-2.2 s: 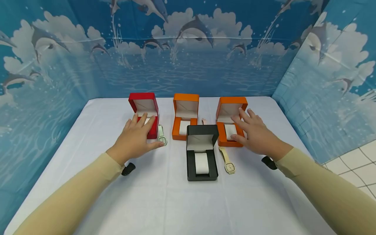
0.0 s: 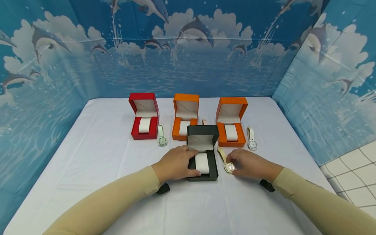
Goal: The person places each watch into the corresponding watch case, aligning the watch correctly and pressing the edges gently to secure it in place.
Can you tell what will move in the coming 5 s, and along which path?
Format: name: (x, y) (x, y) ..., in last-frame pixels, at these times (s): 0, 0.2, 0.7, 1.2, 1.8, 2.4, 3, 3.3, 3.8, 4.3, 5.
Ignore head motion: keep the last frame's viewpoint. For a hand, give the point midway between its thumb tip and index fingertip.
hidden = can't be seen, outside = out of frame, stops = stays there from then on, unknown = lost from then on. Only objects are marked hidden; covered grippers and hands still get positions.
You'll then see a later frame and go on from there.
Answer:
pale yellow wristwatch: (229, 165) (228, 165) (230, 165) (230, 163) (231, 161) (233, 157) (233, 153) (235, 149) (234, 138) (224, 129) (214, 122)
white watch cushion: (202, 163) (202, 163) (202, 163) (202, 162) (202, 160) (201, 158) (200, 156) (200, 151) (196, 138) (194, 124) (196, 121)
left hand: (205, 163) (205, 163) (205, 163) (205, 162) (206, 160) (205, 158) (204, 157) (204, 152) (199, 137) (197, 124) (199, 120)
right hand: (236, 169) (236, 169) (238, 168) (238, 168) (239, 165) (240, 161) (241, 158) (242, 154) (242, 143) (232, 133) (221, 127)

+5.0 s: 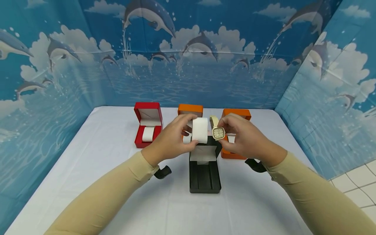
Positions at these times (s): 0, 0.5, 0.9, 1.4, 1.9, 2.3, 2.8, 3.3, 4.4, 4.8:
pale yellow wristwatch: (218, 131) (212, 131) (209, 129) (209, 130) (210, 129) (209, 129) stops
right hand: (225, 136) (219, 134) (216, 130) (216, 127) (216, 125) stops

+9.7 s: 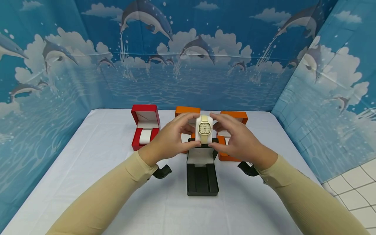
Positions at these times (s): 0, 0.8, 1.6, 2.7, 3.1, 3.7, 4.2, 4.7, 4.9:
pale yellow wristwatch: (204, 129) (206, 143) (206, 156) (206, 165) (204, 168) (204, 169) (203, 171) stops
white watch cushion: (204, 130) (205, 146) (206, 158) (205, 169) (204, 171) (204, 172) (203, 174) stops
left hand: (206, 130) (207, 146) (208, 159) (207, 169) (207, 171) (206, 173) stops
right hand: (216, 130) (216, 146) (217, 158) (215, 168) (213, 171) (213, 173) (212, 176) stops

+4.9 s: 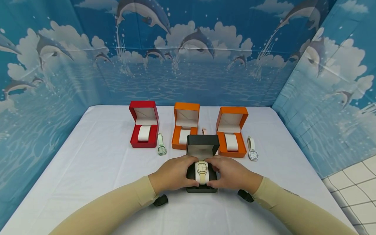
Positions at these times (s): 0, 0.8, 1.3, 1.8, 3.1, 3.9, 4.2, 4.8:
left hand: (205, 173) (205, 173) (205, 173) (204, 173) (204, 173) (196, 132) (199, 136) (199, 138)
right hand: (211, 174) (212, 174) (211, 175) (211, 174) (211, 173) (221, 129) (217, 134) (216, 138)

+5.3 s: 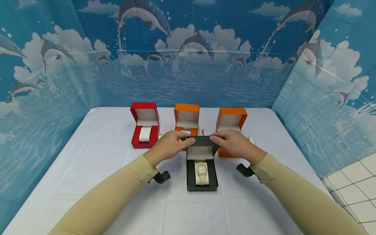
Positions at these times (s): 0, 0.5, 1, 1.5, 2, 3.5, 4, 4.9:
left hand: (199, 139) (199, 141) (199, 144) (200, 148) (201, 152) (200, 160) (200, 163) (200, 169)
right hand: (216, 139) (216, 140) (216, 142) (216, 147) (217, 151) (216, 161) (216, 164) (216, 169)

